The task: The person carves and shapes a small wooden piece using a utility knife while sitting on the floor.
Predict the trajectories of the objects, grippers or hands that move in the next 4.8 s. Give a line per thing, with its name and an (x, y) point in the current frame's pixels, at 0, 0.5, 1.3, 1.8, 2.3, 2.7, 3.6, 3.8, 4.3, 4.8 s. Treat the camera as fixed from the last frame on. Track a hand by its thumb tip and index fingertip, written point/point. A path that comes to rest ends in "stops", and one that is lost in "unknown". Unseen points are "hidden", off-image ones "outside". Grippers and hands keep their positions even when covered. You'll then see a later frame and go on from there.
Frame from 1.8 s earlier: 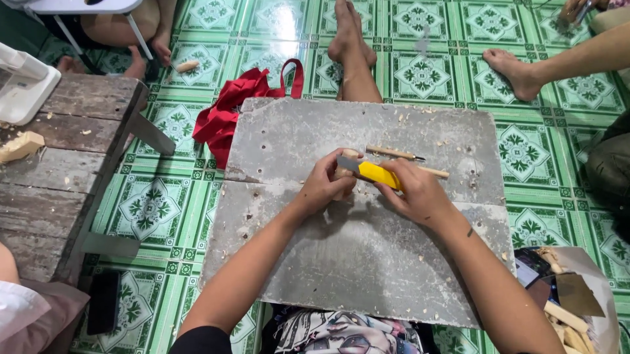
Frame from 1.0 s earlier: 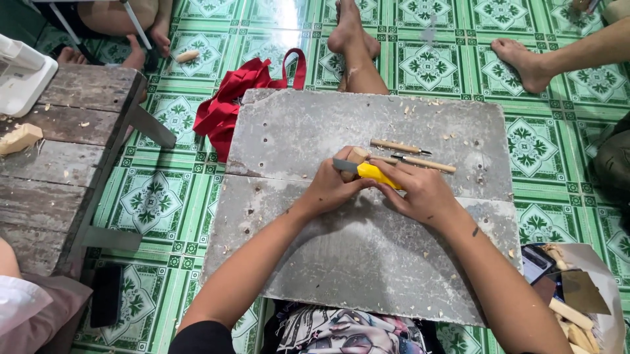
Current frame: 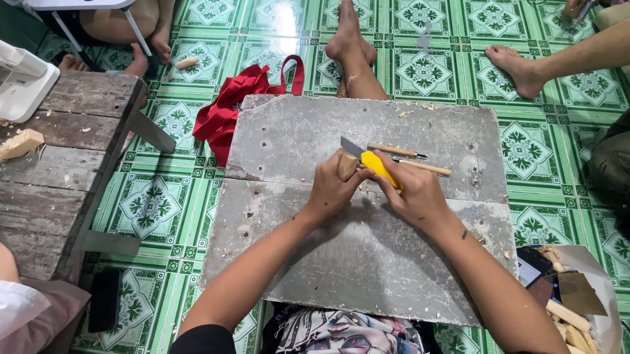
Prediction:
yellow utility knife: (371, 161) (364, 173) (366, 167) (374, 159) (380, 150) (377, 152) (372, 166) (369, 168) stops
small wooden block: (346, 167) (348, 168) (346, 167) (347, 164) (356, 164) (343, 152) (348, 172) (348, 172) (347, 167) (349, 166)
left hand: (372, 171)/(353, 170) (374, 184)/(362, 166) (374, 178)/(357, 165) (362, 172)/(355, 160) (363, 176)/(362, 144) (357, 158)/(345, 142) (363, 174)/(361, 171) (362, 176)/(359, 175) (374, 176)/(363, 163) (373, 180)/(363, 164)
right hand: (378, 178)/(374, 152) (374, 186)/(367, 161) (376, 181)/(371, 154) (381, 175)/(379, 147) (388, 168)/(382, 140) (388, 171)/(381, 145) (384, 178)/(376, 153) (380, 181)/(371, 158) stops

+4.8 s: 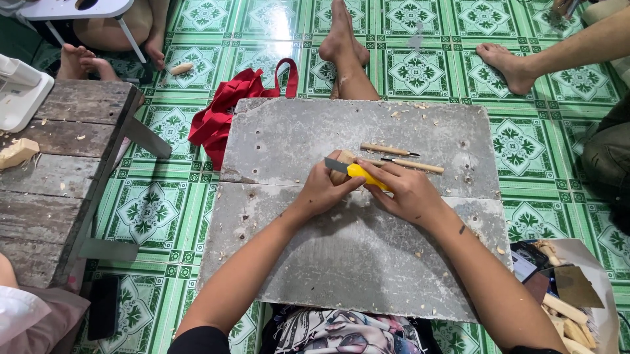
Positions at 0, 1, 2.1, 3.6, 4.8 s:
right hand: (368, 186)/(358, 164) (371, 182)/(364, 159) (368, 184)/(361, 161) (370, 178)/(367, 152) (367, 184)/(361, 164)

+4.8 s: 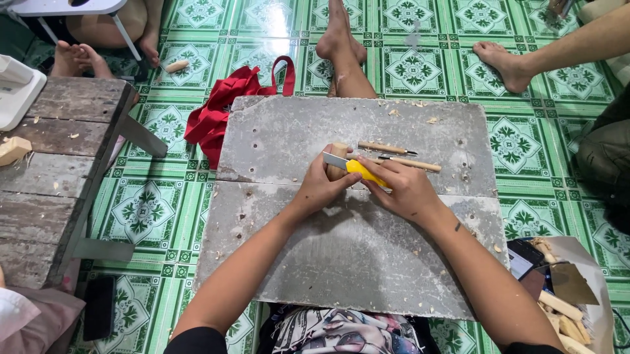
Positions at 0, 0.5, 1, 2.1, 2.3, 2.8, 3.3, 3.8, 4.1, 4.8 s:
left hand: (364, 177)/(350, 154) (364, 180)/(356, 160) (363, 178)/(350, 164) (370, 179)/(353, 152) (364, 179)/(351, 155) (363, 178)/(349, 156) (364, 174)/(346, 166) (365, 176)/(347, 157) (367, 180)/(354, 153) (362, 177)/(347, 158)

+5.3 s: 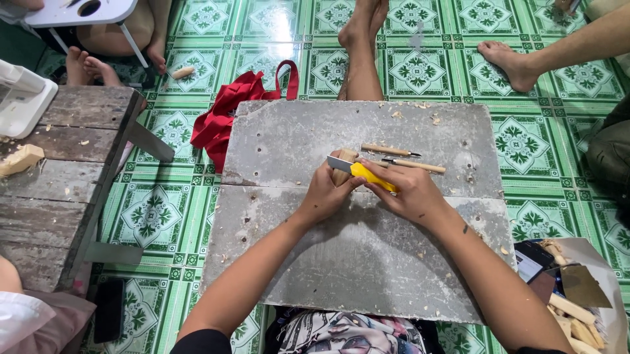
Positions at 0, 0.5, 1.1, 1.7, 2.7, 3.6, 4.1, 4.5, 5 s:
left hand: (364, 181)/(355, 154) (368, 174)/(354, 160) (361, 182)/(351, 171) (364, 185)/(357, 161) (369, 171)/(353, 141) (367, 179)/(351, 163) (365, 174)/(349, 157) (369, 176)/(353, 169) (365, 184)/(355, 169)

